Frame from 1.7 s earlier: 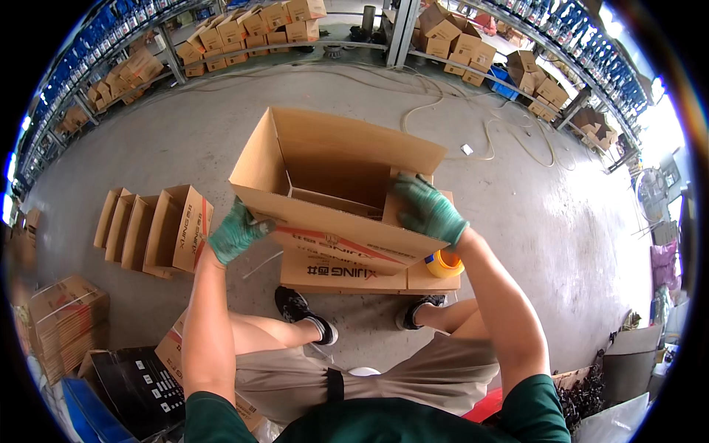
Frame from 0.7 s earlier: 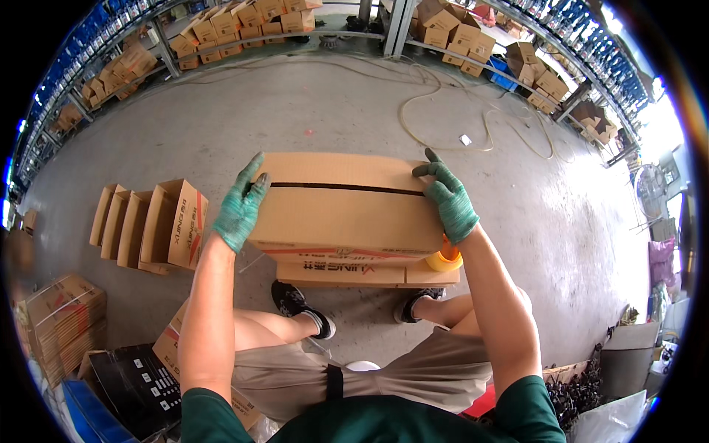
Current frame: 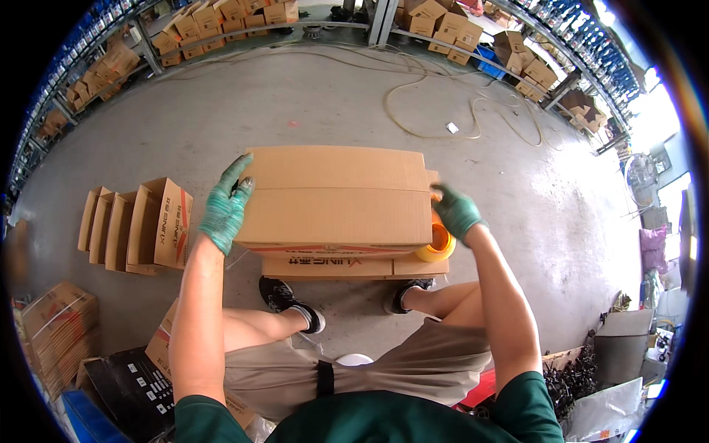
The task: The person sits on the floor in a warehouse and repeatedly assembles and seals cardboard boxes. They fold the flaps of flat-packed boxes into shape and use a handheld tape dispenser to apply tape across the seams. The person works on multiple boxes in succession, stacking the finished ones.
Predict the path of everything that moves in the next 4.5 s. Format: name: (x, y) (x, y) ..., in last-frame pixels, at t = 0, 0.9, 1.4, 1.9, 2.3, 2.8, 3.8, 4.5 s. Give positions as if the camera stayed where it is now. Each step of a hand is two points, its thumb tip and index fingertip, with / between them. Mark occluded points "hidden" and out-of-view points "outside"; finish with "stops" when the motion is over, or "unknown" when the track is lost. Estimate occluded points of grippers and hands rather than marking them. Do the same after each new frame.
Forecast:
brown XIJING cardboard box: (335, 199) (332, 203) (319, 207) (319, 207) (321, 203) (322, 205) (342, 199) (353, 197)
blue and orange tape dispenser: (436, 238) (383, 173) (393, 175) (380, 175) (362, 177) (366, 175) (452, 207) (431, 217)
left hand: (252, 180)/(253, 157) (254, 181)/(253, 157) (317, 164)/(341, 187) (252, 161)/(256, 170) (227, 183)/(236, 186) (289, 214)/(283, 152) (425, 226)/(432, 198) (343, 188)/(340, 142)
right hand: (433, 207)/(433, 191) (396, 148)/(388, 151) (414, 158)/(410, 165) (395, 165)/(399, 162) (372, 170)/(385, 163) (377, 164)/(389, 164) (452, 221)/(446, 201) (420, 232)/(416, 209)

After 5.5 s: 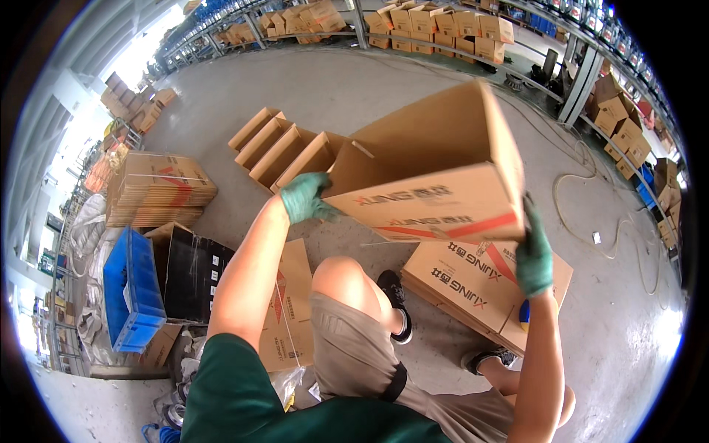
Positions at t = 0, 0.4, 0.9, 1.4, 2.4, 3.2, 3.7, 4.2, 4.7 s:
brown XIJING cardboard box: (427, 172) (349, 195) (351, 196) (325, 170) (335, 169) stops
brown XIJING cardboard box: (485, 279) (485, 279) (485, 279) (485, 279) (485, 268) (483, 217) (484, 220) (483, 222) (500, 205)
blue and orange tape dispenser: (525, 315) (525, 315) (525, 315) (525, 315) (542, 300) (541, 310) (550, 315) stops
open brown cardboard box: (308, 161) (308, 161) (308, 161) (291, 152) stops
open brown cardboard box: (280, 156) (280, 156) (280, 156) (269, 141) stops
left hand: (331, 179)/(340, 181) (322, 228)/(315, 222) (339, 240)/(339, 236) (316, 209)/(311, 203) (434, 214)/(433, 214) (389, 175)/(398, 162) (397, 179)/(403, 169) (404, 188)/(409, 174) (423, 198)/(428, 178)
right hand: (529, 248)/(528, 204) (515, 290)/(510, 275) (507, 339)/(503, 328) (516, 333)/(513, 321) (521, 313)/(523, 299) (535, 312)/(547, 293) (572, 259)/(580, 226) (589, 256)/(582, 236) (582, 252)/(575, 248)

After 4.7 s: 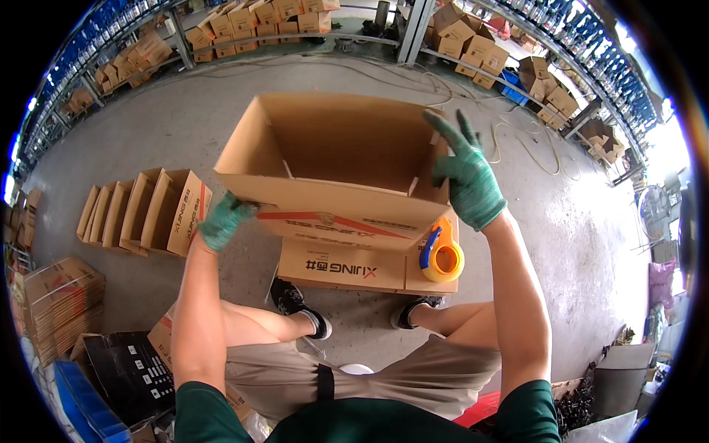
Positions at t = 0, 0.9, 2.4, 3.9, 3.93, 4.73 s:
brown XIJING cardboard box: (338, 172) (347, 200) (360, 207) (349, 209) stops
blue and orange tape dispenser: (441, 251) (441, 251) (462, 222) (410, 182) (409, 181) (389, 184)
left hand: (256, 203)/(256, 180) (284, 176)/(267, 150) (280, 179)/(283, 158) (337, 171)/(340, 180) (324, 168)/(326, 176) (267, 195)/(266, 188)
right hand: (447, 176)/(435, 178) (434, 156)/(432, 148) (457, 227)/(458, 214) (424, 171)/(421, 171) (422, 171)/(420, 171) (394, 176)/(408, 175)

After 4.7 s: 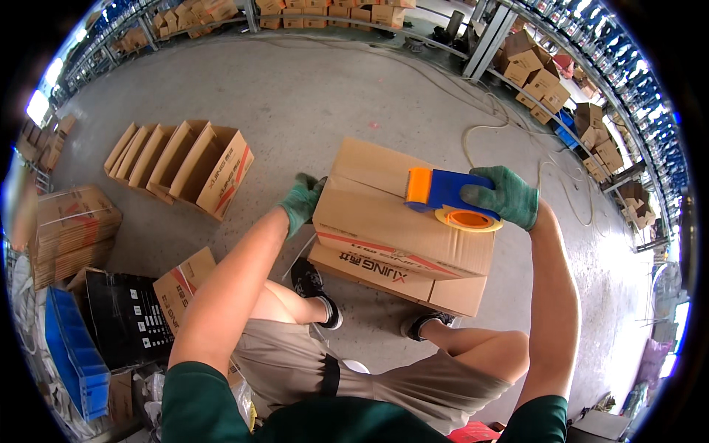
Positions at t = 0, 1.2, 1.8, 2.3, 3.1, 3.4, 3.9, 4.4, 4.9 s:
brown XIJING cardboard box: (213, 171) (213, 171) (213, 171) (213, 171) (213, 171) (213, 171) (213, 171) (185, 159) (178, 159)
brown XIJING cardboard box: (397, 210) (417, 213) (408, 211) (407, 216) (308, 153) (242, 185) (237, 190) (214, 180) (208, 179)
blue and orange tape dispenser: (452, 199) (507, 251) (500, 250) (491, 251) (475, 252) stops
open brown cardboard box: (175, 162) (175, 162) (175, 162) (175, 162) (175, 162) (175, 162) (175, 162) (162, 150) (154, 156)
left hand: (319, 175)/(318, 167) (435, 249)/(459, 218) (497, 260)/(489, 244) (373, 185)/(339, 150) (221, 187)/(230, 188) (216, 228)/(224, 230) (242, 244)/(241, 231) (216, 218)/(210, 212) (283, 196)/(286, 193)
right hand: (458, 193)/(467, 194) (503, 255)/(499, 238) (480, 249)/(473, 250) (487, 240)/(486, 234) (419, 213)/(423, 172) (430, 245)/(426, 215) (444, 298)/(435, 284) (439, 297)/(432, 285) (463, 279)/(466, 252)

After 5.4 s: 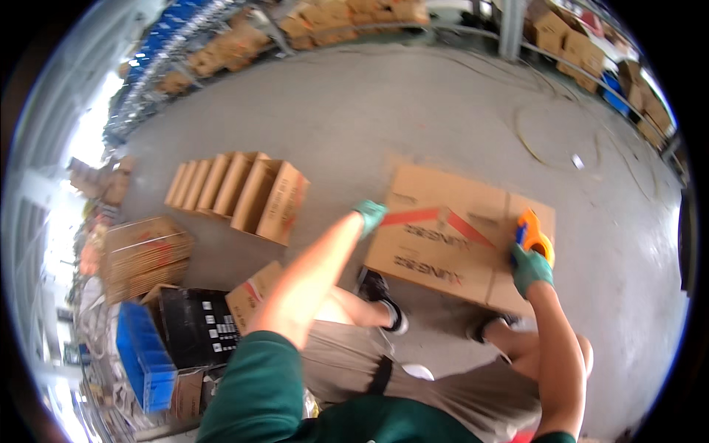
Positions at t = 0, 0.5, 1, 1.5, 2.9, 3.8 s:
brown XIJING cardboard box: (460, 238) (430, 186) (434, 189) (446, 184) (461, 218) (452, 223)
blue and orange tape dispenser: (533, 239) (542, 257) (534, 282) stops
left hand: (389, 206)/(387, 216) (350, 171)/(349, 157) (337, 185)/(338, 167) (359, 196)/(353, 158) (377, 178)/(378, 156) (370, 186)/(378, 161)
right hand: (521, 267)/(516, 252) (529, 261)/(531, 249) (552, 209)/(554, 168) (548, 222)/(540, 221) (532, 223)/(522, 203) (548, 224)/(549, 212)

